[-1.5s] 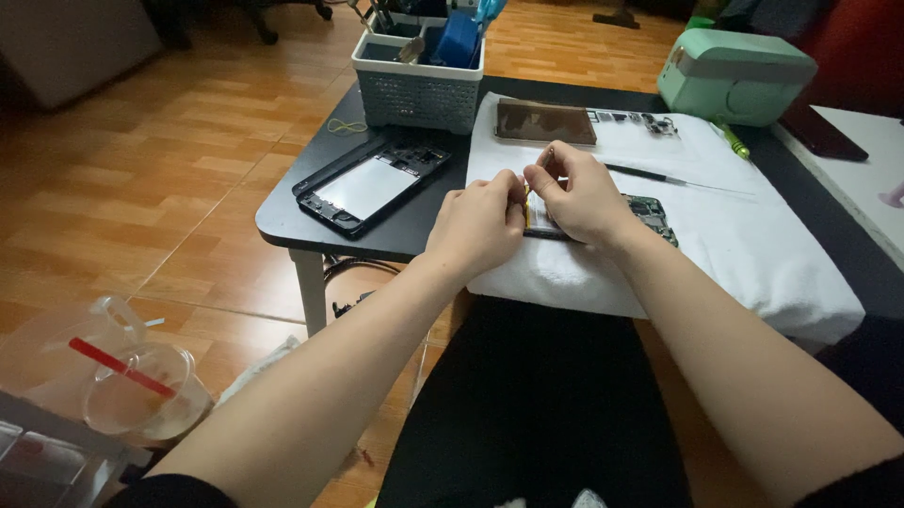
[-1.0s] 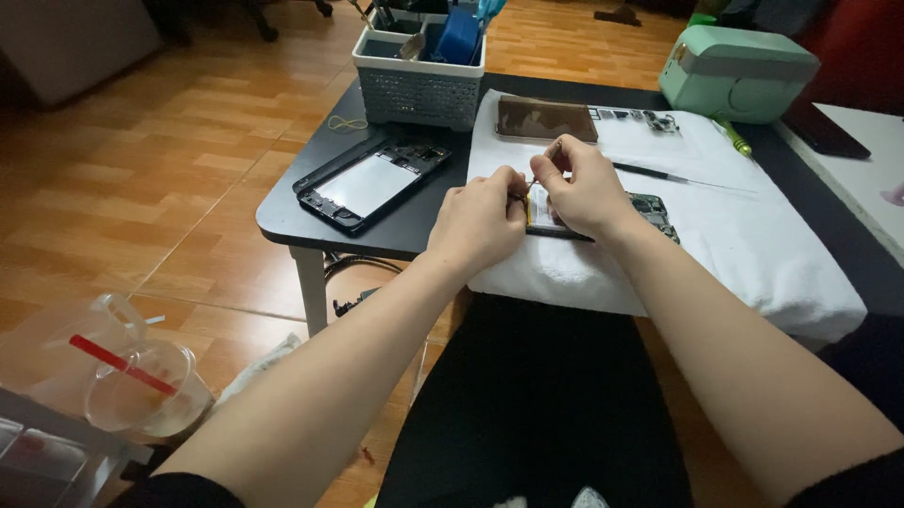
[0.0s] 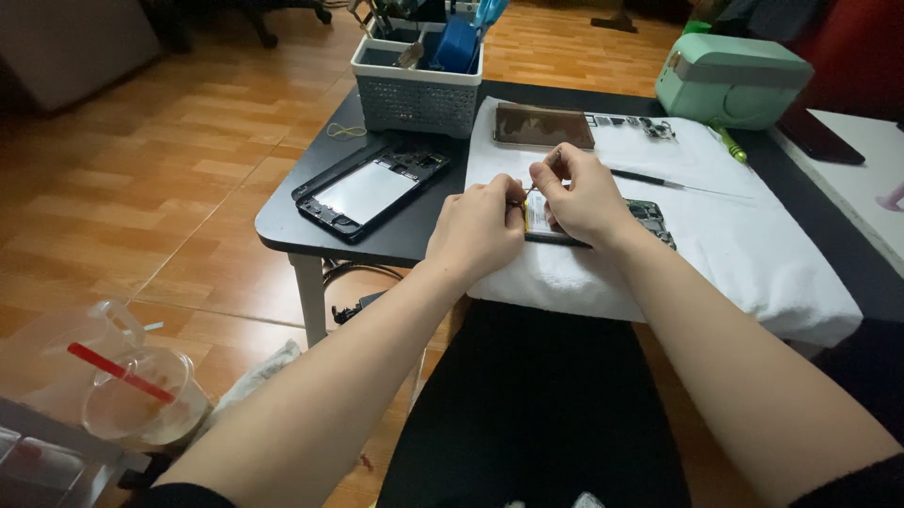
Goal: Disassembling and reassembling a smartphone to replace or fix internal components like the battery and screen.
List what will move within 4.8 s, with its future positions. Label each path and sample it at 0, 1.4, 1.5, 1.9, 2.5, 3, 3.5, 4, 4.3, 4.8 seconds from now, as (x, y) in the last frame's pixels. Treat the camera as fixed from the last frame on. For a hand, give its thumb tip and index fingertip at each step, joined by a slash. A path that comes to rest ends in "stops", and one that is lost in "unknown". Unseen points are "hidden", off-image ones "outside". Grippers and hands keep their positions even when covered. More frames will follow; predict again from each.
right hand: (529, 162)/(538, 181) (530, 160)/(539, 180) (533, 159)/(542, 178) (535, 163)/(544, 183) (534, 164)/(544, 185) (537, 163)/(546, 183) (537, 164)/(546, 184) (535, 164)/(542, 185) (530, 174)/(541, 190) (518, 188)/(531, 200)

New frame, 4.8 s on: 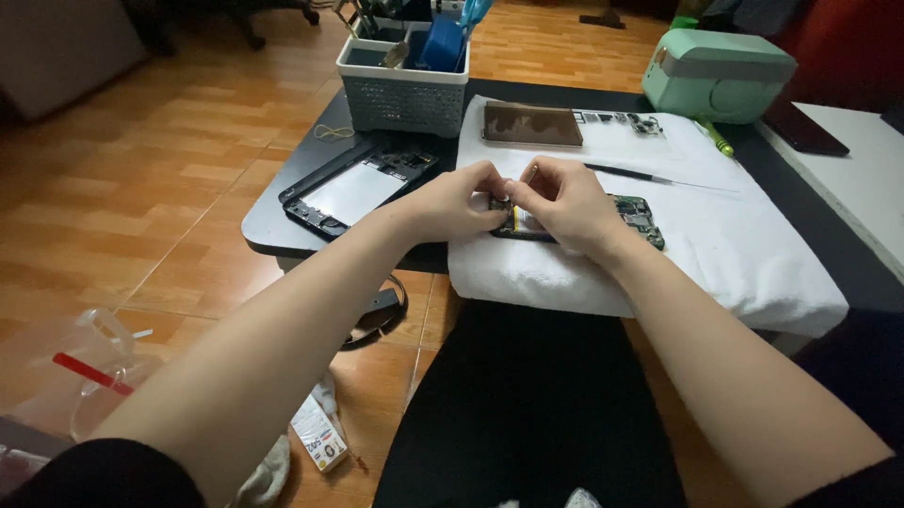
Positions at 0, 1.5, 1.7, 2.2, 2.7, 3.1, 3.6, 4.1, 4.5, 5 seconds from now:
left hand: (506, 221)/(508, 196) (503, 194)/(505, 174) (502, 200)/(506, 175) (505, 211)/(505, 172) (505, 211)/(502, 164) (504, 210)/(495, 156) (502, 208)/(490, 155) stops
right hand: (506, 186)/(519, 198) (510, 185)/(519, 199) (519, 173)/(525, 194) (514, 170)/(524, 192) (513, 169)/(524, 194) (512, 169)/(523, 193) (510, 174)/(517, 192) stops

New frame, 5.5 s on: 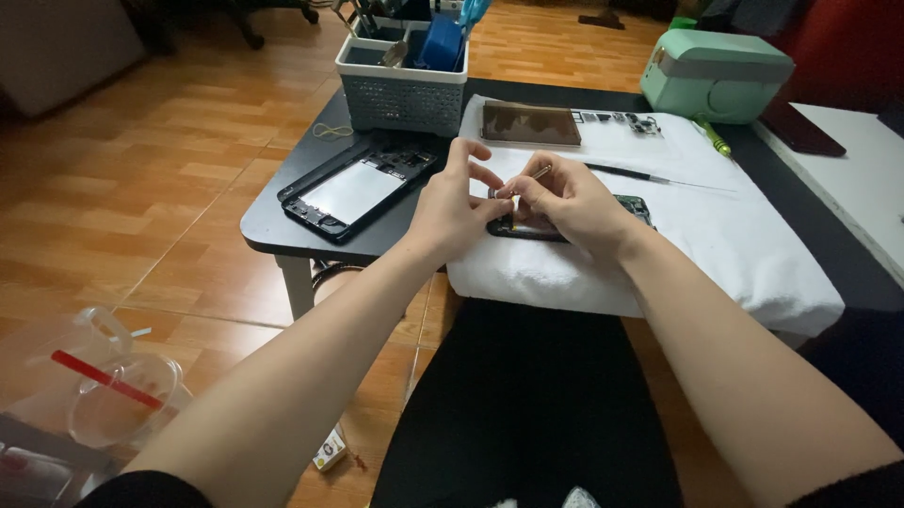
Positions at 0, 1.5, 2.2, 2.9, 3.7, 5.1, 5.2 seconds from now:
small thin metal screwdriver: (535, 176) (527, 181) (531, 171) (526, 181) (528, 175) (554, 165) (553, 169)
left hand: (505, 205)/(487, 155) (503, 219)/(500, 167) (505, 218)/(501, 178) (506, 217)/(502, 178) (506, 216)/(503, 177) (509, 234)/(504, 188) (509, 233)/(503, 184)
right hand: (503, 179)/(504, 194) (505, 193)/(509, 200) (510, 178)/(512, 185) (509, 193)/(509, 201) (506, 190)/(510, 197) (561, 145)/(540, 171) (556, 146)/(539, 172)

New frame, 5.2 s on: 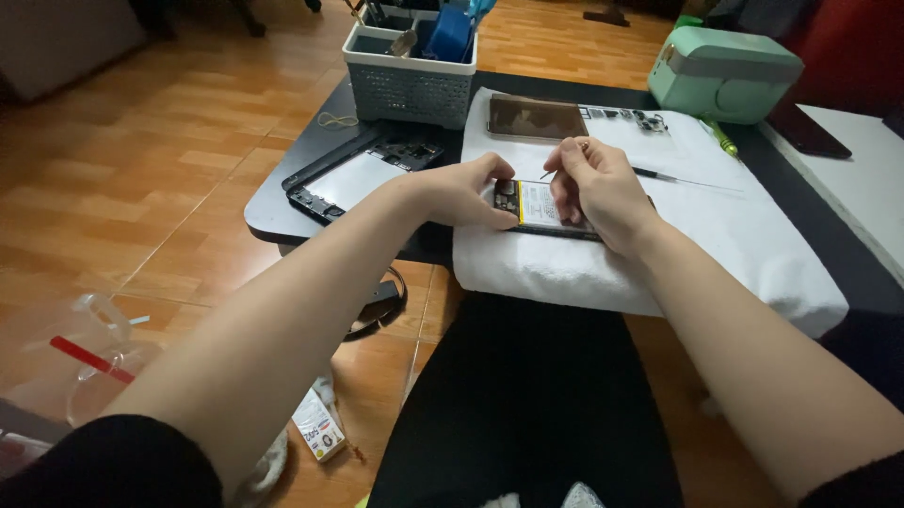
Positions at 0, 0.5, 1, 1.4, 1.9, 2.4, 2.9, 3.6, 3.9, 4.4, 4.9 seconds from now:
small thin metal screwdriver: (561, 164) (553, 173) (531, 181) (523, 186) (539, 185) hidden hidden hidden hidden (533, 171) (548, 170)
left hand: (515, 228)/(509, 179) (513, 224)/(505, 178) (517, 226)/(512, 185) (514, 227)/(506, 187) (515, 226)/(510, 184) (506, 226)/(509, 179) (515, 239)/(512, 179) (513, 228)/(512, 181) (514, 227)/(510, 185) (515, 226)/(523, 199) (508, 199)/(509, 194)
right hand: (564, 140)/(546, 167) (545, 154)/(536, 181) (518, 200)/(517, 196) (513, 203)/(513, 204) (530, 201)/(528, 201) (529, 216)/(517, 210) (533, 218)/(524, 195) (519, 218)/(505, 210) (506, 220)/(501, 211) (513, 179)/(513, 186) (513, 187)/(516, 189)

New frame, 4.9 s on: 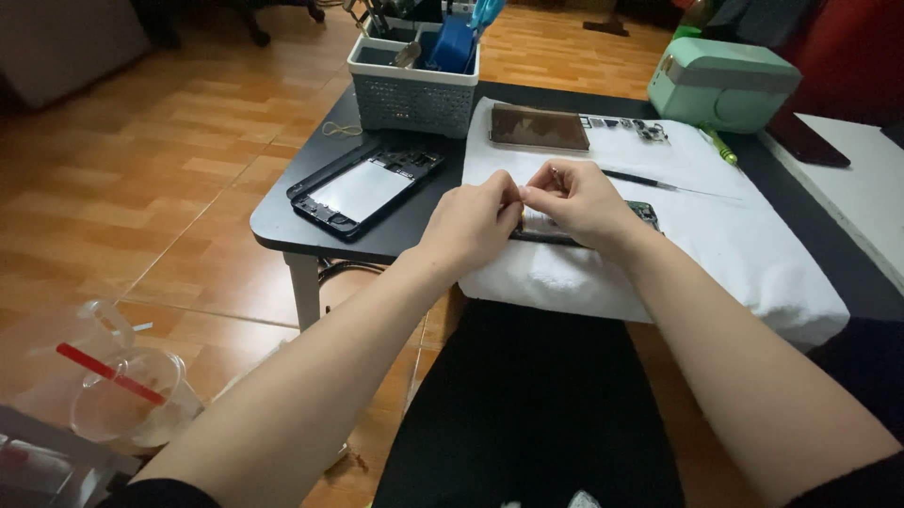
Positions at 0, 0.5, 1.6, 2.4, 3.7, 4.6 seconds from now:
right hand: (517, 195)/(520, 198) (517, 201)/(516, 203) (543, 175)/(520, 193) (538, 145)/(527, 178) (538, 148)/(523, 181) (522, 161)/(524, 186)

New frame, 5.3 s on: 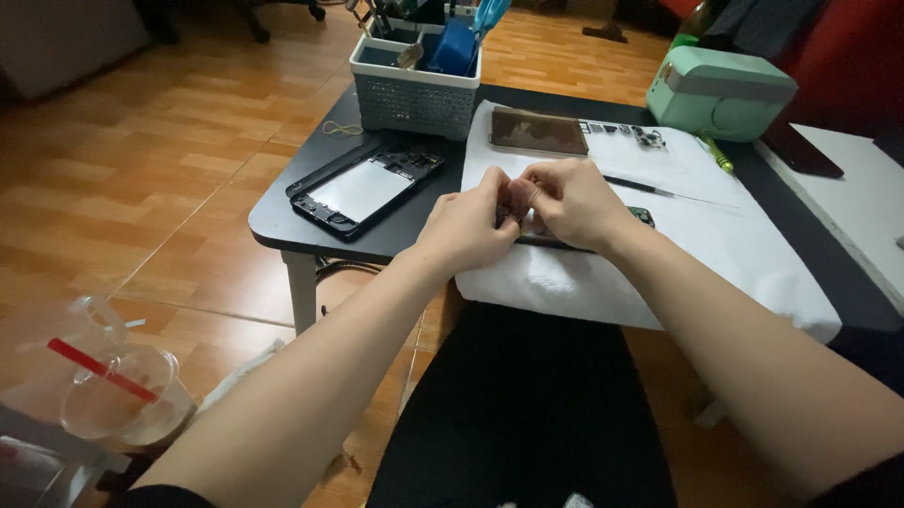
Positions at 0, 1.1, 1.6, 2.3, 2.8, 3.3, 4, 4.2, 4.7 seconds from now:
small thin metal screwdriver: (531, 188) (532, 190) (536, 188) (535, 183) (533, 186) (548, 190) stops
left hand: (512, 226)/(511, 201) (512, 226)/(511, 203) (512, 224)/(513, 203) (510, 226)/(511, 203) (510, 231)/(515, 199) (513, 229)/(516, 192) (504, 239)/(502, 195) (511, 247)/(501, 196) (517, 204)/(507, 192)
right hand: (508, 178)/(514, 208) (516, 188)/(519, 208) (513, 183)/(521, 211) (515, 181)/(522, 209) (514, 177)/(522, 210) (540, 166)/(539, 199) (549, 164)/(544, 195) (550, 162)/(542, 195) (556, 160)/(544, 194)

